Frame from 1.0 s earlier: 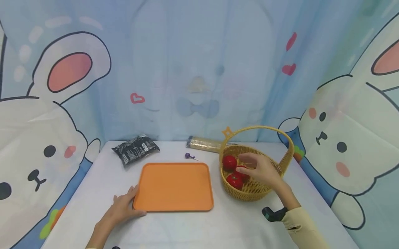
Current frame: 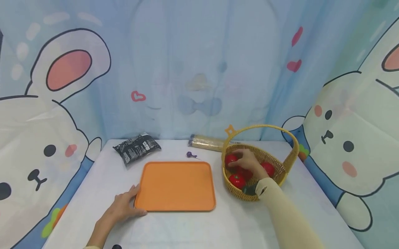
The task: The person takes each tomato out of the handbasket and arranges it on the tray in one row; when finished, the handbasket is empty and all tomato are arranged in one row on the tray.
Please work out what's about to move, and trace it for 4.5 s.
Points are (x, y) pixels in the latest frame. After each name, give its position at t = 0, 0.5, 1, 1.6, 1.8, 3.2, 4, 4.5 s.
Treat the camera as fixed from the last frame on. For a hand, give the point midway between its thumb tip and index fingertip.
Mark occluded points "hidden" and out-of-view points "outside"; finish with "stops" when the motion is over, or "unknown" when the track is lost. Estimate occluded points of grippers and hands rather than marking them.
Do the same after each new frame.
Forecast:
red tomato: (231, 161) (232, 160) (233, 157) (237, 163) (233, 169) (178, 185) (162, 184) (155, 182)
right hand: (240, 158) (241, 159) (241, 154) (244, 160) (240, 164) (187, 181) (170, 183) (164, 180)

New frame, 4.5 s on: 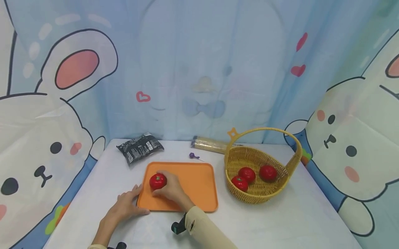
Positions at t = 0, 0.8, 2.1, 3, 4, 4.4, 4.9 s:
red tomato: (246, 175) (246, 175) (246, 175) (248, 177) (242, 168) (240, 174) (211, 185)
right hand: (167, 180) (171, 178) (252, 164) (254, 173) (248, 165) (246, 172) (218, 185)

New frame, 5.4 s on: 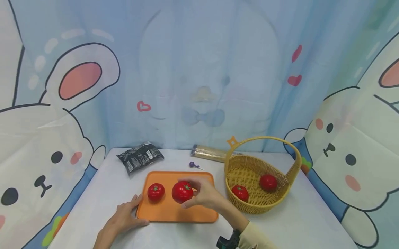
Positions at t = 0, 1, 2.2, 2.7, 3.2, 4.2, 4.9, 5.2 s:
red tomato: (182, 192) (176, 190) (177, 191) (175, 192) stops
right hand: (191, 190) (184, 188) (184, 189) (182, 189) (183, 188) (236, 189) (244, 184) (246, 188)

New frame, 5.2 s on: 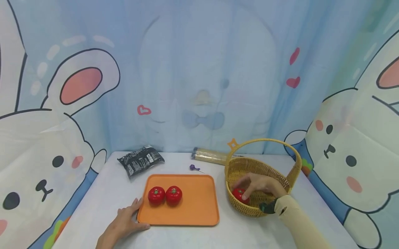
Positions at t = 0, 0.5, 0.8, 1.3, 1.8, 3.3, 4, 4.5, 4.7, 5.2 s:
red tomato: (241, 195) (237, 181) (236, 179) (238, 176) (232, 187) (192, 194) stops
right hand: (246, 190) (244, 176) (243, 176) (246, 173) (240, 182) (202, 190) (205, 186) (236, 182) (253, 177) (265, 166)

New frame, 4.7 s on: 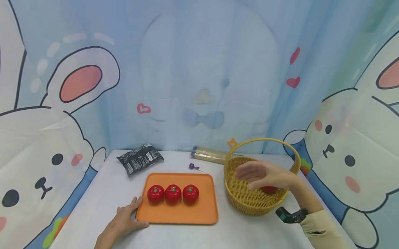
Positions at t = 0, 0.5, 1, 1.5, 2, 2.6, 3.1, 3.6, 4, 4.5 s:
red tomato: (269, 188) (268, 184) (242, 173) (242, 173) (243, 175) (243, 179) (242, 179) (239, 180) (224, 191) (212, 197)
right hand: (252, 176) (264, 166) (259, 157) (252, 162) (251, 167) (254, 175) (252, 174) (243, 175) (228, 186) (218, 195)

